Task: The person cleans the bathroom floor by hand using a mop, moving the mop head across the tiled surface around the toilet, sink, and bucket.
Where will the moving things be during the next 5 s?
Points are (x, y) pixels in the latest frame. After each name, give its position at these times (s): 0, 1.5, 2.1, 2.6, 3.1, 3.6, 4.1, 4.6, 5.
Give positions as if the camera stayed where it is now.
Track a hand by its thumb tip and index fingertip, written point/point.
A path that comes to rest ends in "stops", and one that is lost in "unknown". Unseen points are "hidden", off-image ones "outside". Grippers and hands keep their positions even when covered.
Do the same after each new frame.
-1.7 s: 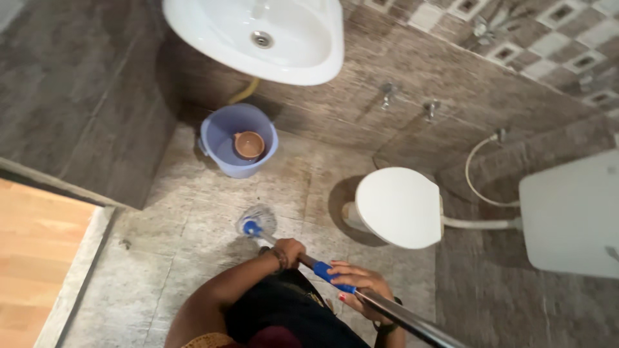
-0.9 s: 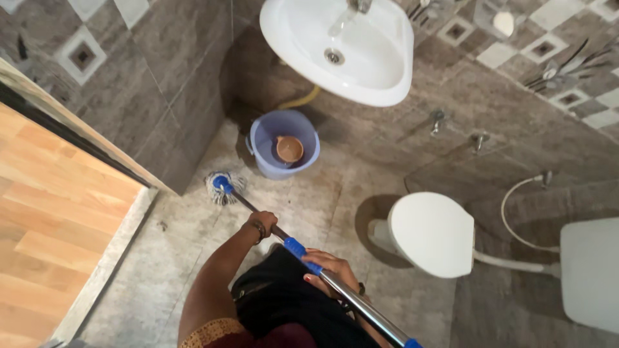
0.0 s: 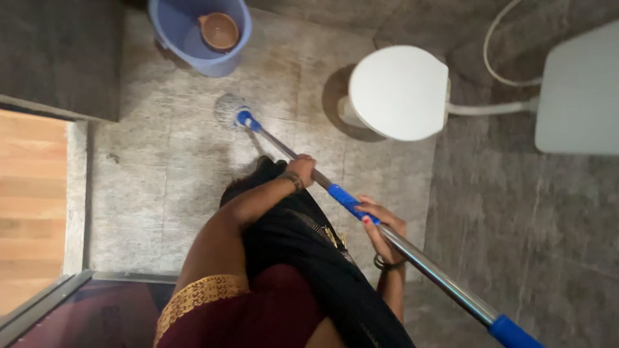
string mop with steel and blue handle: (340, 195) (394, 207) (298, 205) (267, 216) (359, 221) (368, 207) (281, 213) (289, 211) (354, 213)
left hand: (313, 174)/(313, 169) (350, 186)/(352, 184) (273, 194)/(271, 198) (238, 215)/(238, 211) (321, 203)/(325, 200) (338, 183)/(340, 182) (254, 207)/(253, 202) (258, 205)/(258, 200) (325, 190)/(328, 186)
right hand: (362, 217)/(360, 207) (429, 232)/(423, 218) (321, 226)/(315, 219) (288, 229)/(282, 220) (384, 264)/(385, 246) (382, 244)/(381, 237) (307, 234)/(299, 226) (313, 237)/(306, 230) (371, 255)/(366, 244)

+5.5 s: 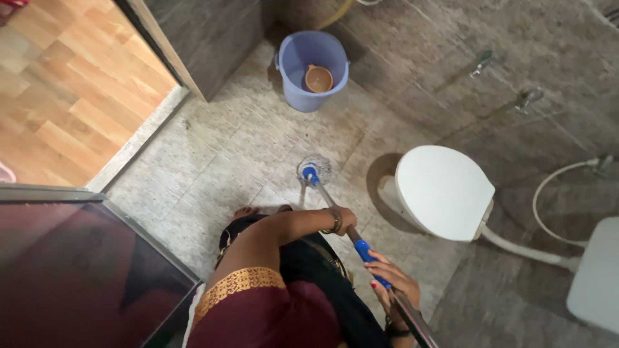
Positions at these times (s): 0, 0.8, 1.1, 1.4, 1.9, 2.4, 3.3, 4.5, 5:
string mop with steel and blue handle: (366, 251) (320, 222) (340, 210) (365, 218) (334, 206) (331, 208) (359, 248) (299, 230) (352, 250)
left hand: (342, 230)/(347, 231) (285, 211)/(291, 207) (308, 197)/(313, 194) (341, 195)/(345, 196) (314, 193)/(318, 193) (302, 196)/(305, 193) (334, 226)/(339, 227) (273, 223)/(276, 218) (319, 228)/(323, 226)
right hand: (373, 280)/(373, 268) (343, 242)/(338, 234) (359, 229)/(356, 221) (374, 239)/(373, 231) (341, 230)/(340, 221) (346, 231)/(342, 219) (364, 275)/(371, 249) (316, 250)/(310, 241) (379, 268)/(368, 253)

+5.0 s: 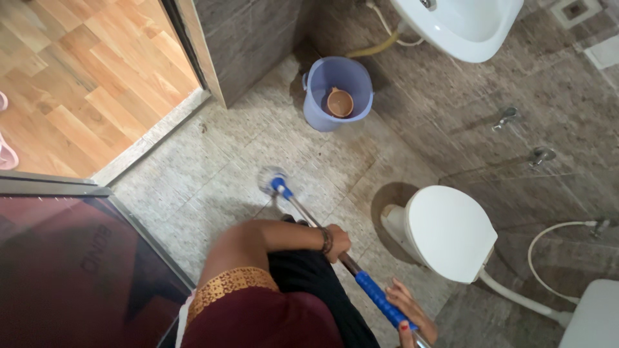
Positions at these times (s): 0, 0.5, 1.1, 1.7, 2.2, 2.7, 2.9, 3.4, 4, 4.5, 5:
string mop with steel and blue handle: (368, 284) (352, 261) (322, 253) (361, 266) (305, 226) (291, 221) (324, 234) (340, 246) (307, 233) (382, 297) (403, 304)
left hand: (332, 255)/(335, 252) (321, 242)/(324, 240) (287, 237)/(289, 232) (335, 239)/(340, 239) (278, 217)/(276, 213) (262, 216)/(262, 213) (290, 221)/(292, 219) (315, 226)/(319, 224) (275, 223)/(281, 219) (343, 267)/(346, 266) (375, 273)/(377, 272)
right hand: (402, 313)/(390, 294) (371, 287)/(366, 268) (352, 269)/(345, 257) (375, 291)/(375, 274) (326, 235)/(320, 226) (314, 226)/(308, 220) (347, 248)/(341, 237) (352, 267)/(352, 253) (330, 253)/(329, 243) (417, 327)/(417, 312) (423, 337)/(427, 330)

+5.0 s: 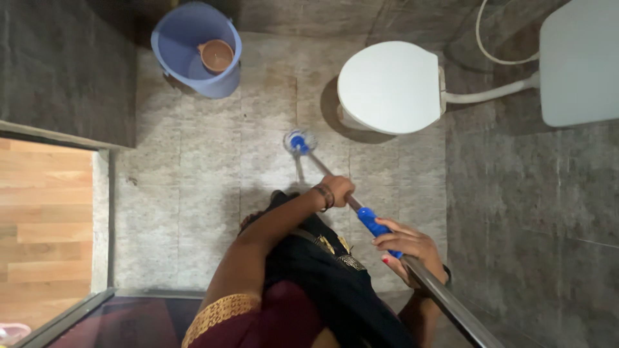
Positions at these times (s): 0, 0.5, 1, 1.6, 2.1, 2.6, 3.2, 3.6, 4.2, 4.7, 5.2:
string mop with steel and blue handle: (369, 218) (295, 215) (342, 203) (365, 203) (284, 204) (273, 182) (322, 177) (279, 160) (260, 156) (286, 141) (254, 162)
left hand: (343, 199)/(345, 197) (274, 212)/(272, 205) (311, 198)/(312, 192) (339, 187)/(343, 185) (269, 206)/(263, 202) (248, 190)/(247, 187) (309, 162)/(315, 162) (270, 156)/(271, 153) (242, 156)/(241, 155) (281, 133)/(287, 126) (241, 158)/(242, 155)
right hand: (380, 255)/(381, 245) (317, 233)/(315, 229) (371, 225)/(366, 223) (380, 237)/(379, 226) (308, 221)/(300, 212) (289, 184)/(288, 183) (318, 194)/(320, 189) (278, 175)/(282, 165) (264, 160)/(265, 158) (269, 161)/(274, 152) (257, 178)/(255, 169)

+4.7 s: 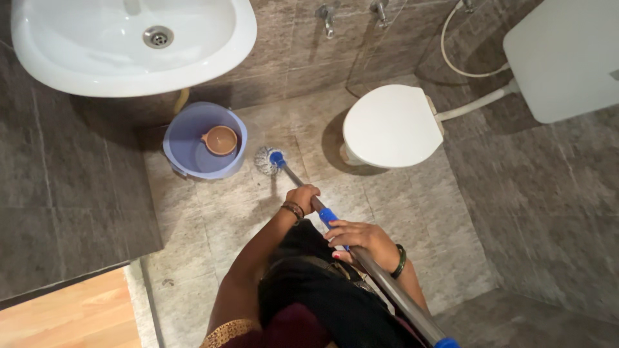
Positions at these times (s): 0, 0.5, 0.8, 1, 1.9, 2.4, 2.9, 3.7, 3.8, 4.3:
string mop with steel and blue handle: (329, 217) (304, 244) (302, 252) (323, 249) (431, 255) (376, 259) (363, 262) (289, 300) (288, 296) (307, 281)
left hand: (314, 204)/(317, 195) (284, 237)/(283, 233) (277, 244)/(275, 244) (295, 242)/(292, 240) (396, 235)/(398, 233) (343, 252)/(342, 244) (334, 257)/(334, 252) (267, 310)/(266, 305) (263, 302)/(261, 299) (283, 262)/(281, 244)
right hand: (334, 254)/(334, 244) (325, 272)/(321, 262) (326, 274)/(320, 263) (348, 270)/(344, 261) (452, 285)/(451, 272) (412, 292)/(404, 279) (395, 291)/(388, 283) (309, 312)/(301, 306) (308, 312)/(299, 307) (324, 329)/(319, 318)

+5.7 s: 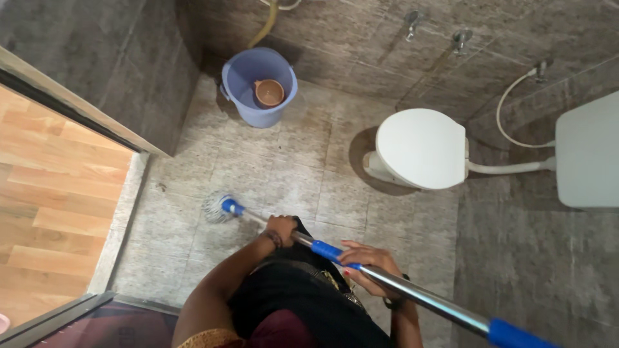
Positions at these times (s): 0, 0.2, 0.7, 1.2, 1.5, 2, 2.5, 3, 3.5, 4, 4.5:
string mop with steel and blue handle: (325, 250) (355, 259) (377, 259) (298, 251) (321, 244) (390, 250) (344, 246) (367, 251) (422, 263) (343, 238) (313, 233)
left hand: (291, 240)/(292, 233) (321, 243)/(322, 239) (344, 238)/(346, 235) (265, 247)/(265, 241) (289, 239)/(287, 235) (358, 230)/(361, 226) (311, 236)/(310, 232) (327, 237)/(326, 232) (383, 240)/(385, 237) (311, 229)/(308, 226) (287, 220)/(285, 219)
right hand: (344, 271)/(343, 267) (371, 284)/(371, 276) (383, 285)/(389, 273) (321, 266)/(320, 254) (343, 261)/(342, 249) (401, 274)/(403, 262) (365, 268)/(364, 256) (394, 275)/(393, 263) (445, 288)/(447, 276) (376, 256)/(372, 251) (341, 243)/(337, 237)

